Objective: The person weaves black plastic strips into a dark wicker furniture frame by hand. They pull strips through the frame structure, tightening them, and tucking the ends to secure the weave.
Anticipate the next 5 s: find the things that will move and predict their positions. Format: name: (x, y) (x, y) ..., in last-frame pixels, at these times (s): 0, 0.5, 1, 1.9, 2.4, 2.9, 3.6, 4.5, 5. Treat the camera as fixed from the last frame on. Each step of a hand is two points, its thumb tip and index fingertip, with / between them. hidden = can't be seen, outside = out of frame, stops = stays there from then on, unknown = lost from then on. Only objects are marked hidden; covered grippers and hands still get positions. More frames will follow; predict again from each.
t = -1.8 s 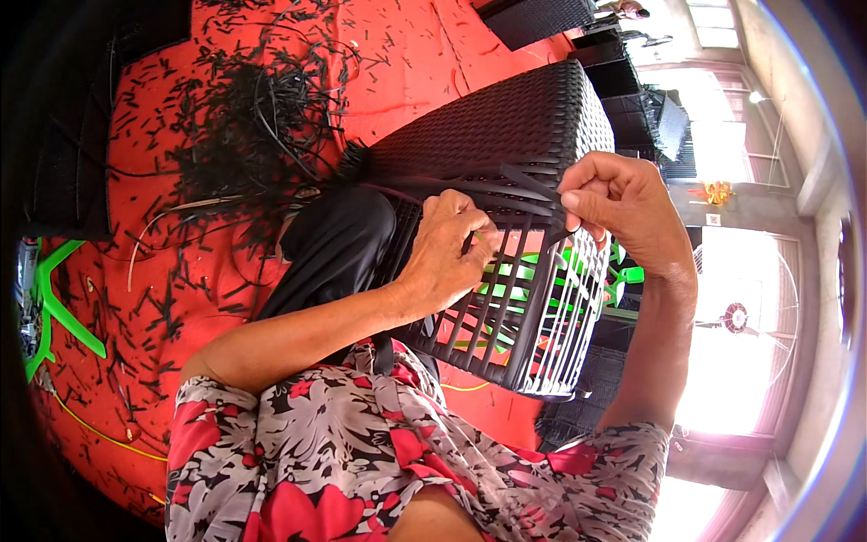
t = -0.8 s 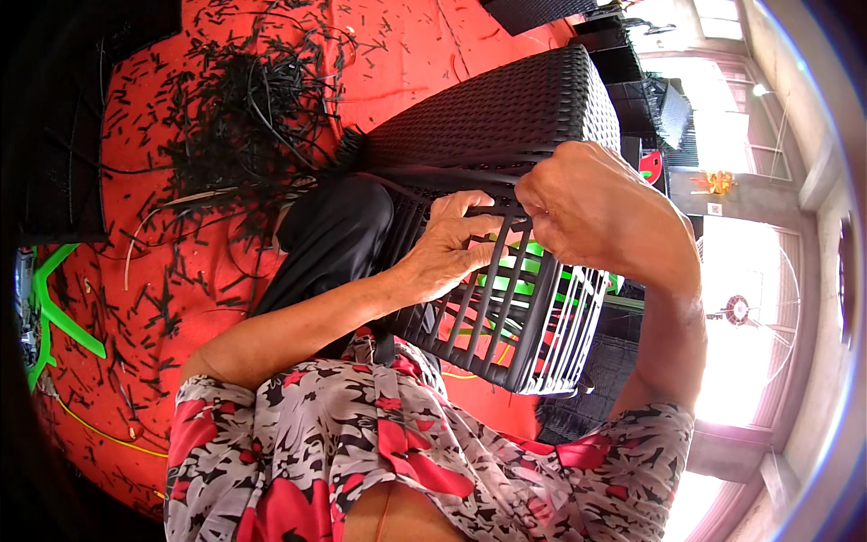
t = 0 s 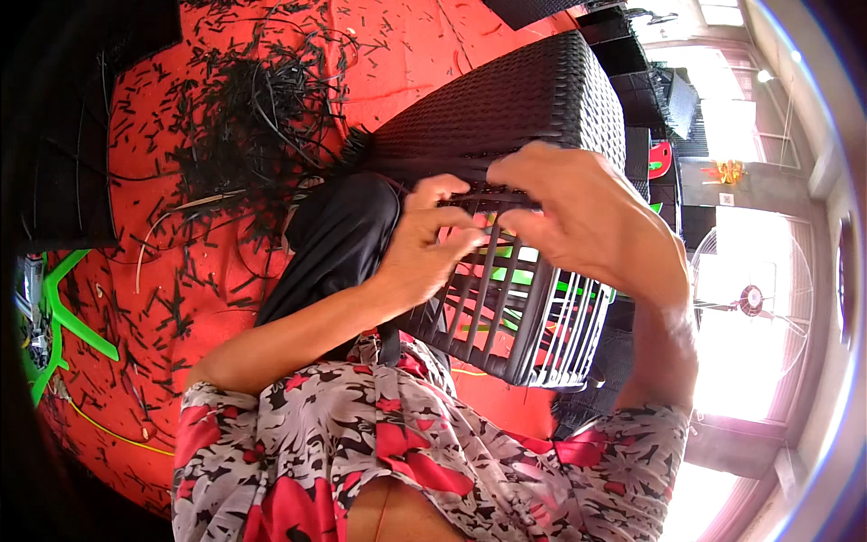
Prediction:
dark wicker furniture frame: (508, 183) (521, 199) (533, 209) (522, 208) (538, 219) (575, 224) (585, 220) (558, 207) (555, 207)
long black plastic strip: (481, 206) (355, 244) (459, 227) (375, 147) (473, 192) (601, 256) (598, 251) (505, 181) (494, 188)
left hand: (465, 240)/(469, 241) (121, 155)/(116, 148) (460, 229)/(450, 228) (249, 114)/(239, 117) (438, 207)/(449, 192) (595, 253)/(607, 239) (597, 249)/(608, 246) (479, 194)/(513, 167) (481, 195)/(481, 193)
right hand: (517, 212)/(515, 179) (636, 293)/(636, 275) (588, 309)/(586, 299) (591, 289)/(593, 273) (610, 284)/(607, 283) (601, 272)/(596, 265) (593, 257)/(591, 248) (576, 256)/(598, 223) (569, 242)/(595, 227)

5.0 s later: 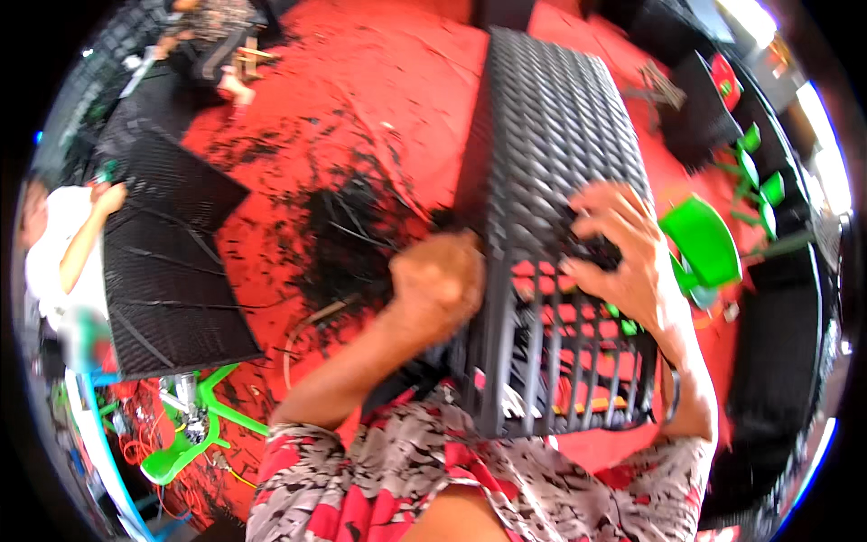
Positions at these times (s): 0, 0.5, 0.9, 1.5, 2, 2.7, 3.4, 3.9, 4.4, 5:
dark wicker furniture frame: (558, 230) (551, 216) (566, 245) (609, 272) (600, 270) (600, 270) (600, 270) (600, 270) (600, 270) (584, 252)
long black plastic strip: (481, 247) (521, 275) (574, 262) (667, 287) (760, 249) (695, 394) (628, 170) (706, 174) (709, 250) (660, 295)
left hand: (473, 259)/(469, 258) (489, 287)/(499, 271) (504, 293)/(513, 286) (590, 254)/(604, 236) (740, 272)/(725, 272) (735, 385)/(725, 314) (600, 89)/(653, 139) (720, 337)/(722, 331) (649, 329)/(666, 322) (594, 292)/(595, 277)
right hand: (574, 265)/(592, 237) (657, 244)/(625, 235) (629, 262)/(598, 259) (672, 296)/(674, 267) (784, 360)/(801, 353) (769, 340)/(776, 319) (731, 313)/(744, 274) (718, 224)/(691, 208) (724, 280)/(713, 281) (663, 309)/(660, 309)

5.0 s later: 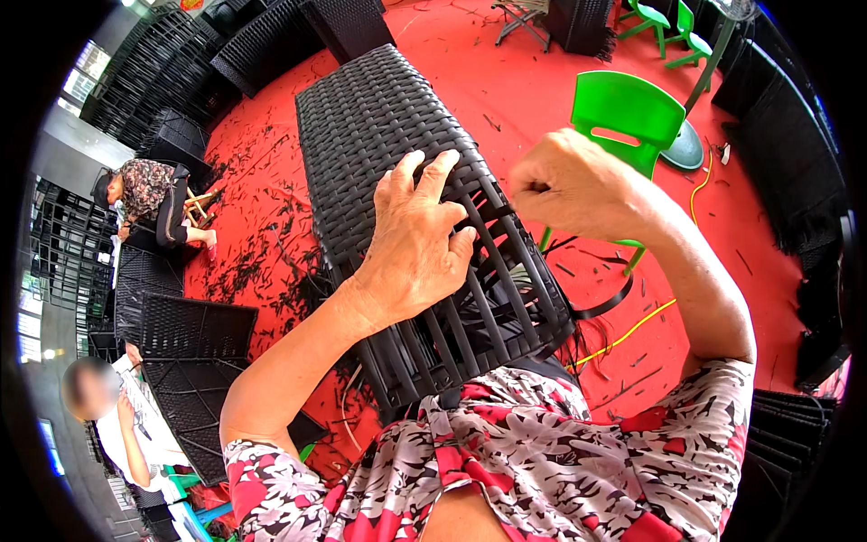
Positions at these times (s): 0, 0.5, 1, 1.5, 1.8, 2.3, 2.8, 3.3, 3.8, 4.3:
long black plastic strip: (522, 190) (482, 190) (511, 209) (445, 208) (435, 231) (427, 210) (434, 227) (431, 210) (458, 162) (471, 169)
left hand: (461, 233)/(456, 220) (456, 206)/(454, 196) (461, 201)/(463, 188) (423, 263)/(414, 247) (421, 248)/(417, 243) (397, 235)/(396, 227) (428, 250)/(424, 236) (379, 218)/(379, 202) (382, 241)/(386, 229) (396, 243)/(394, 235)
right hand: (531, 200)/(538, 202) (500, 189)/(503, 187) (507, 173)/(506, 157) (484, 221)/(483, 211) (457, 241)/(458, 235) (450, 210)/(439, 200) (469, 227)/(464, 228) (467, 219)/(462, 210) (470, 182)/(473, 180) (477, 187)/(476, 182)

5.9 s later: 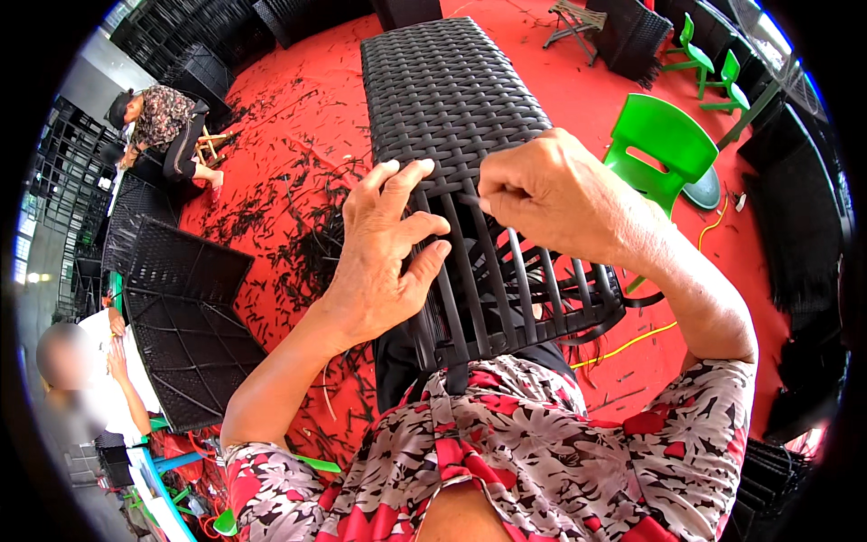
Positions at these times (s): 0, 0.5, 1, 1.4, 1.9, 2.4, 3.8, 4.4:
dark wicker furniture frame: (467, 183) (463, 174) (459, 185) (459, 183) (457, 184) (437, 193) (409, 208) (393, 221)
long black plastic strip: (467, 201) (445, 214) (437, 209) (433, 248) (427, 254) (452, 240) (377, 191) (393, 242)
left hand: (439, 250)/(433, 234) (424, 199)/(418, 198) (423, 252)/(374, 250) (420, 267)/(381, 286) (410, 265)/(405, 259) (400, 241)/(411, 225) (429, 258)/(422, 241) (420, 271)/(431, 221)
right hand: (496, 198)/(509, 195) (455, 181)/(444, 178) (466, 209)/(469, 204) (458, 246)/(460, 239) (455, 249)/(454, 244) (473, 242)/(469, 235) (396, 189)/(404, 181) (390, 211)/(396, 196)

